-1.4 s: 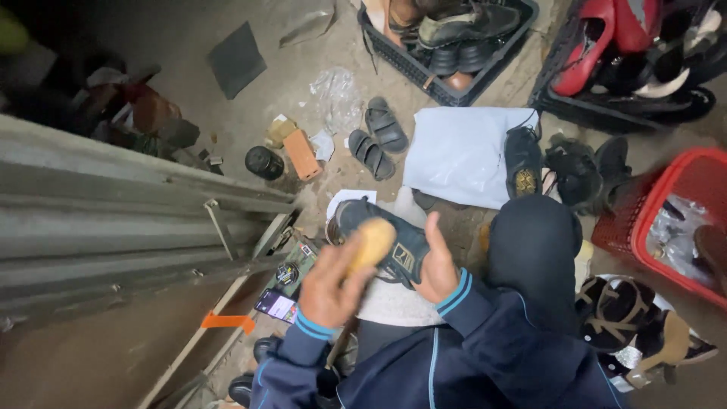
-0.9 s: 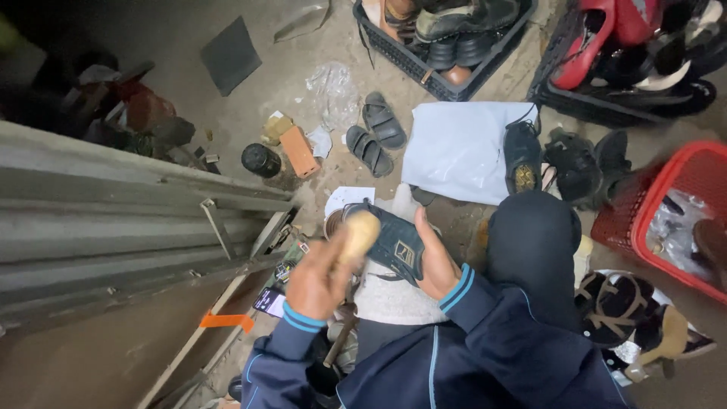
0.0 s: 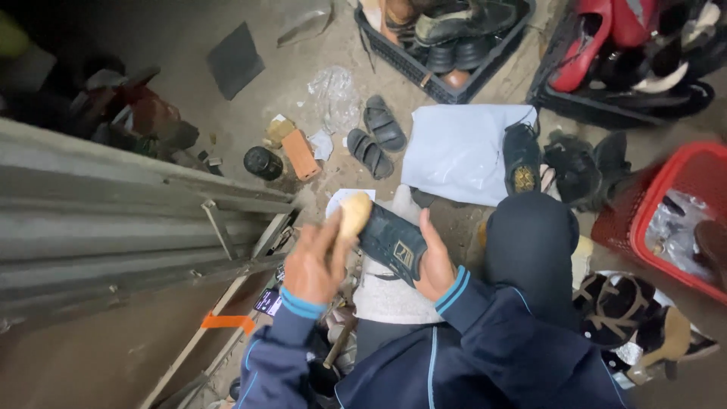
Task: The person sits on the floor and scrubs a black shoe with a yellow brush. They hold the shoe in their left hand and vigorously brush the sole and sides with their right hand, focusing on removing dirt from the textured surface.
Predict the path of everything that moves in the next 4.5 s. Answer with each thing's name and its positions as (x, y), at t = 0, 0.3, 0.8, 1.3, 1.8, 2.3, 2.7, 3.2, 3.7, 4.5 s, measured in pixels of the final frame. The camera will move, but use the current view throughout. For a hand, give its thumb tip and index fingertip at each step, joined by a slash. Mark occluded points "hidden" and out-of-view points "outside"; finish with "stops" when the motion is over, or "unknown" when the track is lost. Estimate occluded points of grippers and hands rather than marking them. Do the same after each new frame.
yellow shoe brush: (352, 218) (367, 231) (349, 240) (353, 247) (377, 254) (377, 252) (406, 265) (341, 251) (405, 268) (407, 261)
black lace-up shoe: (389, 239) (393, 241) (423, 250) (436, 250) (437, 250) (438, 248) (443, 255) (441, 251) (441, 244) (439, 245)
left hand: (351, 239)/(341, 213) (368, 255)/(357, 223) (356, 250)/(341, 226) (358, 265)/(342, 240) (381, 276)/(365, 246) (381, 273)/(363, 241) (405, 290)/(395, 250) (346, 268)/(325, 239) (410, 288)/(393, 253) (410, 284)/(392, 249)
right hand: (425, 207)/(378, 213) (426, 204)/(376, 211) (364, 291)/(370, 242) (396, 298)/(398, 250) (406, 292)/(402, 253) (440, 249)/(420, 235) (432, 276)/(415, 267) (443, 278)/(438, 252) (441, 249)/(433, 243) (445, 257)/(439, 243)

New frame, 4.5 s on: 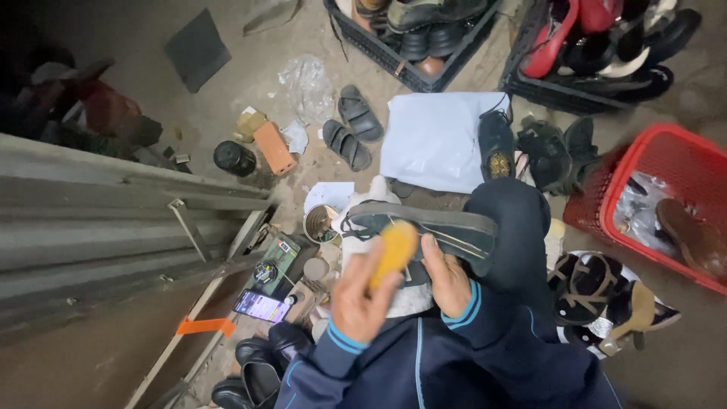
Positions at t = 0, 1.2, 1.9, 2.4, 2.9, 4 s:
yellow shoe brush: (393, 253) (364, 257) (362, 274) (374, 277) (376, 279) (307, 217)
black lace-up shoe: (423, 235) (415, 249) (389, 262) (382, 257) (381, 262) (378, 257)
left hand: (396, 277)/(377, 241) (366, 281)/(353, 243) (364, 296)/(350, 257) (372, 301)/(367, 261) (372, 302)/(372, 268) (315, 231)/(294, 204)
right hand: (429, 247)/(423, 233) (394, 279)/(394, 252) (387, 222)/(393, 206) (391, 202)/(380, 197) (392, 206)/(374, 215) (364, 238)/(370, 200)

